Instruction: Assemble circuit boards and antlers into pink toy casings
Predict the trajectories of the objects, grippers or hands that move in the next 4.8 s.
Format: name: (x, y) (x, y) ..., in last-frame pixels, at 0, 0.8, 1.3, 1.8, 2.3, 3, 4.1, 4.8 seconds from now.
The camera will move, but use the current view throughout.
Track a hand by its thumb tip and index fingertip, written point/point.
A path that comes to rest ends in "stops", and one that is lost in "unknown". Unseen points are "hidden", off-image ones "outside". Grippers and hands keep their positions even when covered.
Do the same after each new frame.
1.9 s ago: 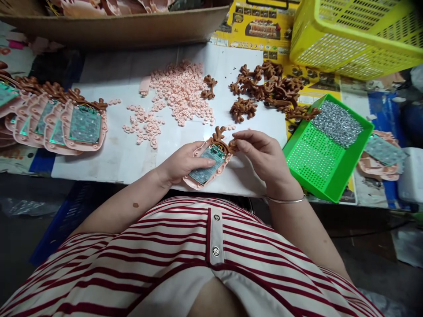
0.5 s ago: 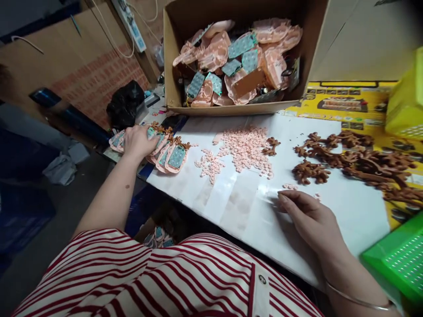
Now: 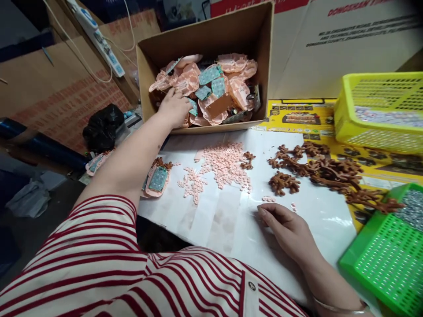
pink toy casing: hidden (197, 93) (267, 214) (334, 313) (315, 259) (256, 192) (240, 213) (261, 236)
green and brown circuit board with wired speaker: hidden (206, 144) (292, 291) (309, 276) (319, 268) (262, 221) (258, 258) (257, 292)
left hand: (189, 119)/(189, 113) (193, 84)/(171, 74) (286, 283)/(288, 182) (294, 290)/(304, 246) (296, 312)/(310, 227) (252, 211)/(255, 187) (214, 232)/(265, 207) (250, 247)/(275, 236)
right hand: (259, 209)/(257, 212) (261, 205)/(258, 196) (294, 230)/(268, 216) unknown

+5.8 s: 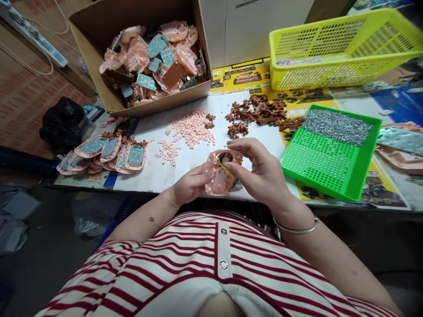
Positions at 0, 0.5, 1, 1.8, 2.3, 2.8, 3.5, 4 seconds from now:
pink toy casing: (220, 173) (214, 189) (203, 184) (211, 192) stops
green and brown circuit board with wired speaker: (232, 194) (229, 204) (225, 190) (237, 162) (238, 166) (235, 167) (242, 175) (227, 205)
left hand: (215, 170)/(229, 161) (225, 168)/(226, 175) (211, 163)/(211, 167) (228, 187)/(224, 178) (222, 181)/(223, 175) (223, 182)/(221, 173) (218, 186)/(224, 173) (218, 169)/(223, 173)
right hand: (226, 162)/(226, 149) (217, 175)/(215, 166) (225, 194)/(223, 174) (235, 157)/(237, 147) (238, 167)/(238, 156) (239, 168)/(235, 165) (240, 174)/(242, 177) (240, 186)/(235, 162)

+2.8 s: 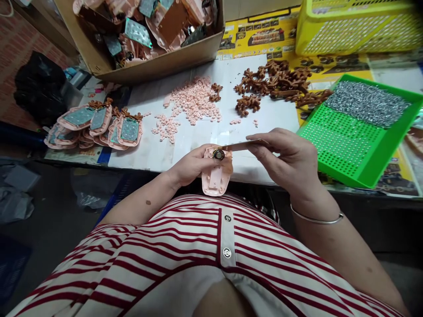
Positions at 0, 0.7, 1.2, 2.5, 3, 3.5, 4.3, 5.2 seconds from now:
pink toy casing: (216, 171) (216, 171) (213, 170) (210, 169) (206, 157) (210, 166) (209, 169) (212, 172)
green and brown circuit board with wired speaker: (243, 145) (251, 155) (229, 186) (232, 187) (226, 179) (248, 176) (249, 158) (242, 154)
left hand: (226, 161)/(225, 152) (221, 166)/(228, 152) (223, 147)/(227, 153) (222, 137)/(225, 149) (217, 139)/(217, 141) (224, 150)/(223, 153) (224, 153)/(223, 154) (232, 167)/(224, 151)
right hand: (248, 146)/(243, 143) (248, 153)/(250, 156) (248, 167)/(245, 138) (219, 152)/(214, 150) (232, 187)/(228, 154) (246, 148)/(248, 133) (240, 151)/(249, 146) (238, 145)/(242, 138)

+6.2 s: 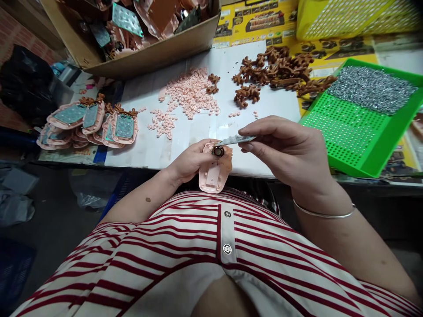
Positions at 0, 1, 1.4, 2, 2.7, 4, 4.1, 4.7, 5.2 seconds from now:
pink toy casing: (215, 168) (215, 168) (213, 169) (212, 169) (210, 165) (210, 169) (209, 169) (210, 162) (208, 161)
green and brown circuit board with wired speaker: (237, 140) (235, 135) (228, 135) (231, 138) (220, 160) (226, 154) (221, 159) (212, 162) (210, 161)
left hand: (224, 160)/(225, 149) (228, 160)/(226, 150) (223, 159)/(223, 151) (220, 160)/(221, 149) (217, 157)/(223, 150) (218, 153)/(219, 145) (219, 153)/(219, 145) (214, 148)/(216, 141) (213, 147)/(213, 139)
right hand: (242, 145)/(240, 135) (234, 122)/(228, 122) (230, 123)/(226, 122) (230, 141)/(230, 131) (223, 171)/(210, 170) (225, 156)/(217, 145) (220, 160)/(212, 149) (209, 177)/(202, 171) (210, 175)/(200, 171)

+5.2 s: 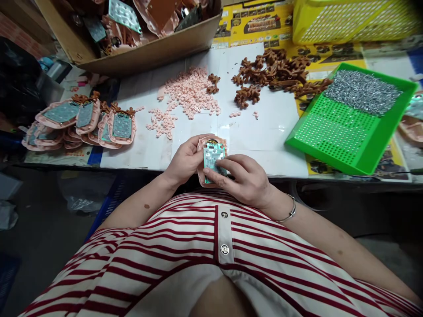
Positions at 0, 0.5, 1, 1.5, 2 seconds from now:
pink toy casing: (212, 161) (211, 164) (210, 162) (213, 158) (218, 153)
green and brown circuit board with wired speaker: (215, 161) (214, 164) (212, 162) (213, 159) (219, 154)
left hand: (217, 147)/(216, 139) (214, 152)/(217, 143) (215, 151)/(219, 144) (220, 156)/(226, 141) (230, 159)/(231, 135)
right hand: (214, 176)/(205, 171) (215, 176)/(205, 171) (204, 194)/(205, 168) (204, 179)/(213, 142) (209, 173)/(222, 139)

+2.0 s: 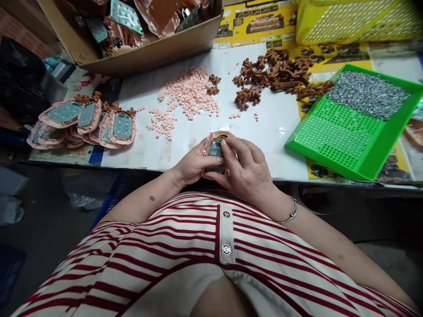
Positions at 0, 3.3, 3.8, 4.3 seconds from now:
pink toy casing: (216, 155) (299, 164) (300, 164) (294, 167)
green and brown circuit board with wired speaker: (217, 156) (299, 165) (300, 165) (295, 168)
left hand: (227, 162)/(230, 137) (316, 173)/(321, 162) (316, 172)/(320, 162) (310, 175)/(312, 162)

